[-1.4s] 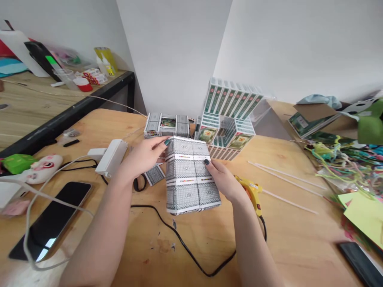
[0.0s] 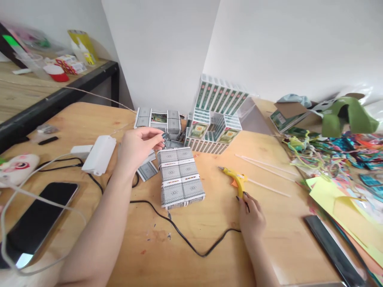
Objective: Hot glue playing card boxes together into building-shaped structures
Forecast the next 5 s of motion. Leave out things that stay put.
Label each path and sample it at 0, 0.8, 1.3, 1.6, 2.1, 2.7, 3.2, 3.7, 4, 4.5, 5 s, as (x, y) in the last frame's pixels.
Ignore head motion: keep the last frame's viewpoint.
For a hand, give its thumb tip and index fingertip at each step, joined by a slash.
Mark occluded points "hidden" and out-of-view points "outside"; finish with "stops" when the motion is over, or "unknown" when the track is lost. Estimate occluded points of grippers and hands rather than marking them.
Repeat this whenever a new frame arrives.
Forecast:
left hand: (164, 137)/(164, 134) (187, 151)/(181, 164) (192, 152)/(186, 169) (194, 151)/(189, 165) (193, 148)/(192, 162) (200, 151)/(192, 166) (200, 151)/(195, 168) (201, 154)/(195, 169) (200, 153)/(195, 169) (188, 158)/(194, 157) (189, 166)/(197, 167)
right hand: (242, 199)/(242, 196) (186, 155)/(184, 155) (191, 149)/(191, 161) (198, 147)/(198, 158) (205, 153)/(197, 149) (201, 154)/(194, 151) (204, 156)/(195, 156) (208, 154)/(200, 152) (204, 156)/(195, 154) (211, 152)/(203, 153) (206, 158)/(199, 159)

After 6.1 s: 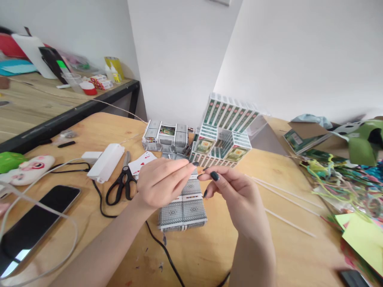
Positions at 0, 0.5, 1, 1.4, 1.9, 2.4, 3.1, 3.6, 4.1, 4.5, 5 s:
gray patterned playing-card tray: (183, 204) (183, 204) (183, 204) (183, 204) (183, 204) (183, 204) (183, 204) (183, 204) (183, 204) (183, 204) (182, 196)
left hand: (188, 170)/(195, 170) (185, 168)/(196, 171) (191, 168)/(203, 170) (203, 176)/(206, 179) (197, 166)/(197, 176) (198, 168)/(196, 181) (202, 172)/(199, 179) (203, 168)/(198, 177) (196, 163)/(195, 173) (161, 155)/(158, 157) (174, 164)/(175, 158)
right hand: (214, 173)/(207, 173) (212, 175)/(206, 167) (207, 173)/(206, 174) (203, 175)/(204, 180) (203, 176)/(202, 179) (203, 176)/(201, 181) (202, 176)/(200, 180) (206, 173)/(202, 176) (205, 173)/(201, 178) (222, 164)/(219, 162) (234, 175)/(230, 176)

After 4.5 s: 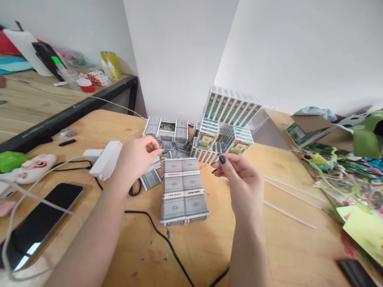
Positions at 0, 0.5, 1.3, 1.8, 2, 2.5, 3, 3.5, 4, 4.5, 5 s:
gray patterned playing-card tray: (183, 190) (184, 192) (199, 171) (191, 196) (188, 195) (187, 191) (185, 196) (191, 195) (186, 190) (190, 192) (193, 190)
yellow hot glue gun: (258, 197) (258, 197) (258, 197) (258, 197) (258, 197) (258, 197) (250, 198) (248, 185) stops
left hand: (162, 151)/(159, 153) (176, 160)/(176, 155) (165, 146)/(169, 149) (161, 180)/(168, 172) (160, 180)/(166, 170) (158, 181)/(160, 164) (159, 182)/(162, 167) (161, 178)/(163, 169) (146, 174)/(155, 165) (157, 186)/(152, 176) (168, 192)/(162, 171)
right hand: (223, 159)/(220, 157) (235, 170)/(232, 171) (238, 191)/(237, 189) (219, 194)/(220, 184) (221, 196)/(220, 183) (216, 194)/(209, 183) (248, 210)/(255, 208) (233, 186)/(225, 178) (222, 190)/(212, 181) (217, 193)/(215, 188) (220, 194)/(219, 187)

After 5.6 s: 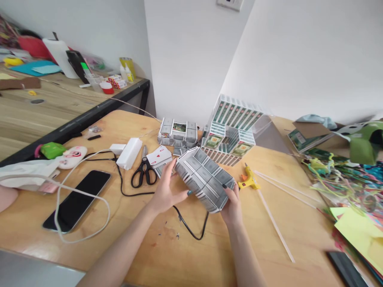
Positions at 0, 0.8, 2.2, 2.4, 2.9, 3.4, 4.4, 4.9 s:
gray patterned playing-card tray: (205, 179) (211, 183) (209, 196) (211, 196) (211, 196) (212, 199) (212, 204) (212, 205)
left hand: (188, 191)/(176, 160) (195, 194)/(182, 170) (183, 190)/(186, 173) (183, 191)/(187, 175) (183, 192)/(185, 174) (183, 194)/(183, 176) stops
right hand: (225, 187)/(228, 180) (231, 191)/(235, 184) (227, 189)/(221, 188) (230, 188)/(223, 186) (230, 189)/(224, 184) (229, 189)/(223, 185) (225, 189)/(219, 189) unknown

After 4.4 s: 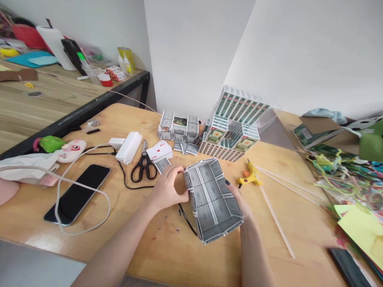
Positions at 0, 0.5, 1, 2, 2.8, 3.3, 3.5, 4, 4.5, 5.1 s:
gray patterned playing-card tray: (212, 199) (213, 201) (212, 200) (213, 201) (212, 198) (211, 199) (212, 197) (212, 197) (212, 198) (204, 199)
left hand: (184, 189)/(185, 174) (184, 189)/(184, 174) (183, 188)/(185, 174) (183, 190)/(185, 175) (184, 186)/(185, 174) (184, 186)/(185, 177) (184, 185)/(185, 173) (184, 185)/(185, 174) (184, 186)/(185, 176) (182, 180)/(184, 165)

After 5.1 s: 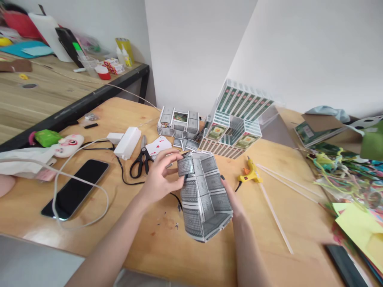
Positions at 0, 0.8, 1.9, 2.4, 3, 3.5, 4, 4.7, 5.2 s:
gray patterned playing-card tray: (203, 196) (210, 200) stops
left hand: (182, 177)/(183, 161) (210, 175)/(215, 161) (210, 174)/(214, 167) (210, 172)/(215, 165) (210, 174)/(211, 162) stops
right hand: (221, 179)/(212, 180) (219, 175)/(215, 163) (216, 177)/(212, 164) (217, 177)/(213, 164) stops

